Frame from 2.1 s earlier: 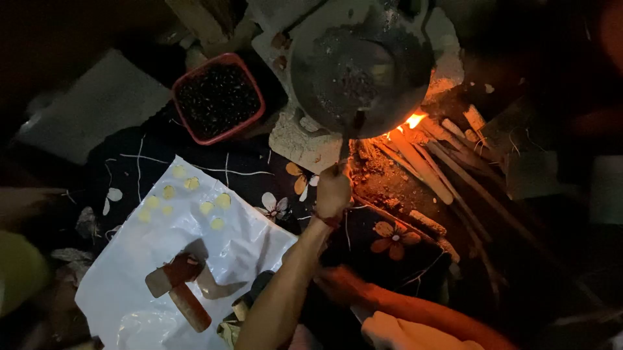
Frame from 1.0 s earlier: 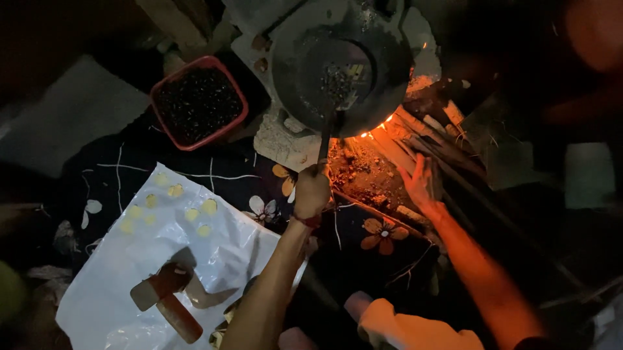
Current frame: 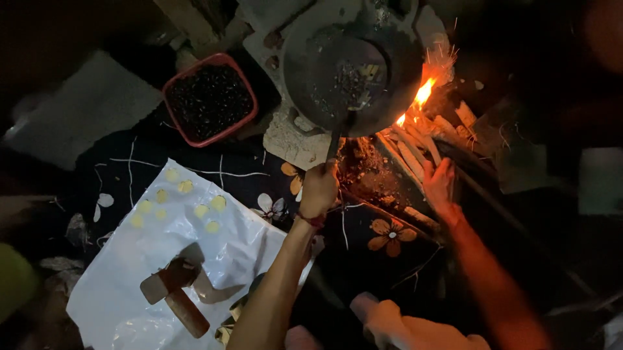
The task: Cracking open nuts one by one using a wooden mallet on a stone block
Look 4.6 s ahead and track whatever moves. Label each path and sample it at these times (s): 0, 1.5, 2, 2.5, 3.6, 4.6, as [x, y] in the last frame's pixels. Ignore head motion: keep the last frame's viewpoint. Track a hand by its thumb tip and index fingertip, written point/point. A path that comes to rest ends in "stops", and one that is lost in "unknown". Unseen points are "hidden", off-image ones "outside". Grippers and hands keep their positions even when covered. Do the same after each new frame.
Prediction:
long-handled metal strainer ladle: [345, 104] [340, 97] [340, 97] [338, 98] [327, 111] [291, 206]
flat firewood stick: [424, 146] [438, 176] stops
left hand: [332, 157]/[332, 176] [341, 156]/[341, 169] [339, 152]/[339, 166] [331, 155]/[335, 169] [321, 174]/[315, 179] [269, 296]/[269, 309]
right hand: [427, 161]/[441, 164] [436, 165]/[439, 160] [433, 166]/[439, 156] [429, 169]/[434, 162] [395, 173]/[393, 168] [360, 211]/[370, 187]

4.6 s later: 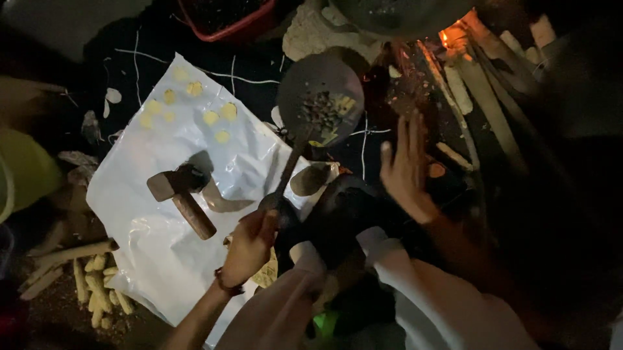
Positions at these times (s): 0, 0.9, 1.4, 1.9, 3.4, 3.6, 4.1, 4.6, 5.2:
long-handled metal strainer ladle: [308, 126] [322, 134] [325, 134] [323, 137] [372, 3] [363, 17] [351, 40] stops
smooth round stone: [310, 180] [310, 180] [310, 180] [310, 180] [310, 180] [310, 180] [320, 173] stops
left hand: [275, 217]/[273, 229] [294, 216]/[294, 227] [295, 216]/[294, 228] [293, 216]/[292, 227] [335, 62]/[340, 77] [357, 35]/[348, 77] [323, 185]/[312, 164] [308, 185]/[307, 165] [309, 188]/[306, 168]
right hand: [386, 143]/[402, 116] [343, 151]/[375, 117] [344, 149]/[375, 117] [347, 147]/[365, 122] [354, 167]/[385, 132] [366, 174]/[401, 144] [383, 157]/[389, 146] [356, 125]/[362, 111] [397, 113]/[393, 107]

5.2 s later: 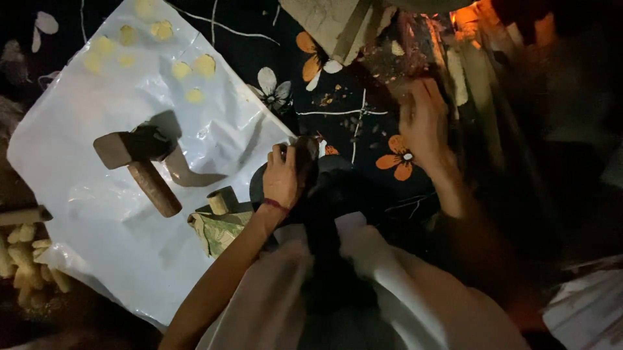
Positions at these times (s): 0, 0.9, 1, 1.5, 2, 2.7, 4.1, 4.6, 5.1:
smooth round stone: [305, 153] [275, 155] [275, 154] [339, 108] [348, 111] [306, 110] [321, 98] [306, 111] [337, 110]
left hand: [292, 170]/[291, 148] [294, 164]/[273, 149] [299, 155]/[272, 137] [348, 117]/[339, 85] [350, 122]/[354, 91] [318, 118]/[296, 85] [340, 107]/[326, 74] [319, 120]/[301, 88] [348, 119]/[338, 88]
right hand: [401, 100]/[398, 93] [342, 110]/[345, 103] [344, 109]/[348, 103] [358, 114]/[358, 103] [360, 118]/[358, 113] [337, 108]/[337, 100] [355, 111]/[351, 107] [333, 108]/[339, 100] [355, 112]/[352, 100]

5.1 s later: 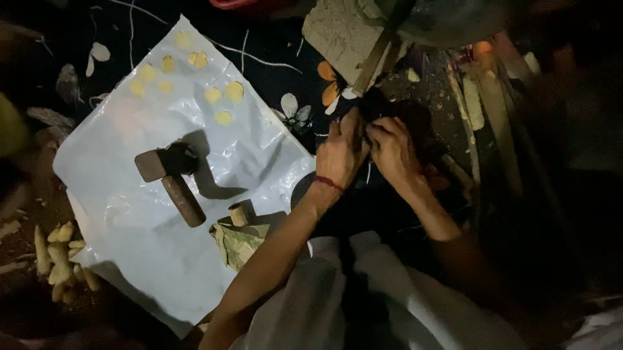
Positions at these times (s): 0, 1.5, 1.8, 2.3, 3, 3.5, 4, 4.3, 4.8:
smooth round stone: [354, 131] [329, 120] [350, 116] [347, 118] [315, 128] [349, 113] [313, 122] [304, 139] [301, 135]
left hand: [365, 139]/[355, 110] [344, 126]/[330, 96] [361, 129]/[359, 98] [356, 123]/[346, 102] [324, 130]/[309, 102] [359, 124]/[354, 91] [327, 125]/[308, 96] [314, 142]/[297, 117] [308, 140]/[290, 112]
right hand: [371, 133]/[369, 121] [373, 119]/[366, 107] [375, 126]/[368, 115] [367, 128]/[361, 122] [349, 118]/[350, 115] [369, 126]/[365, 119] [402, 119]/[396, 112] [368, 144]/[374, 139] [342, 120]/[346, 116]

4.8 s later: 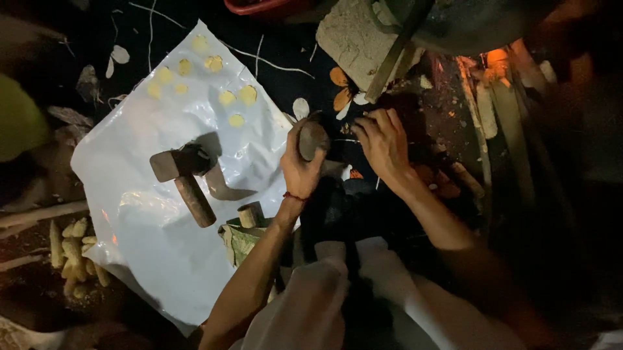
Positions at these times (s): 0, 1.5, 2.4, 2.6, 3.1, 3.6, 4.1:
smooth round stone: [312, 140] [349, 127] [323, 133] [343, 122] [354, 113] [314, 88] [305, 107]
left hand: [319, 145]/[303, 117] [361, 135]/[352, 106] [334, 136]/[317, 107] [359, 125]/[346, 95] [366, 127]/[358, 100] [323, 95]/[306, 79] [322, 111]/[294, 105]
right hand: [353, 126]/[358, 122] [373, 136]/[369, 130] [355, 123]/[358, 119] [368, 129]/[369, 122] [371, 136]/[372, 138] [415, 127]/[404, 118] [404, 159]/[403, 150]

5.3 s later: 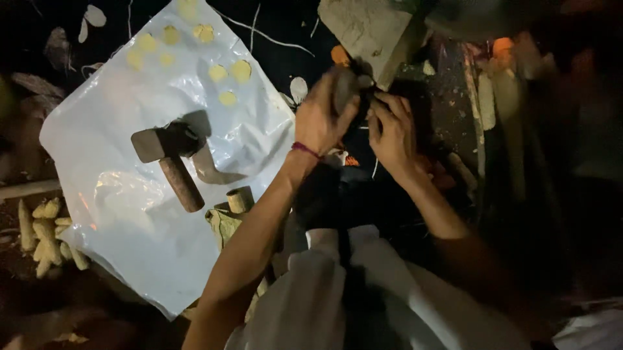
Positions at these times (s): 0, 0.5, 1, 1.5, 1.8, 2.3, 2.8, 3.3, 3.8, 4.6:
smooth round stone: [343, 90] [351, 100] [317, 108] [315, 105] [322, 101] [350, 100] [337, 93] [333, 53] [320, 59] [320, 59]
small pale nut: hidden hidden hidden hidden hidden hidden hidden hidden [358, 113] [334, 132]
left hand: [361, 96]/[339, 67] [350, 110]/[357, 88] [331, 110]/[313, 88] [327, 105]/[308, 84] [338, 102]/[318, 80] [362, 110]/[349, 85] [348, 100]/[331, 85] [342, 62]/[325, 29] [361, 117]/[358, 109] [326, 135]/[319, 139]
right hand: [373, 109]/[369, 106] [373, 111]/[369, 110] [350, 103]/[353, 101] [352, 105]/[368, 99] [355, 108]/[356, 100] [369, 117]/[367, 105] [372, 113]/[371, 108] [362, 114]/[360, 108] [362, 120]/[360, 108] [343, 129]/[342, 129]

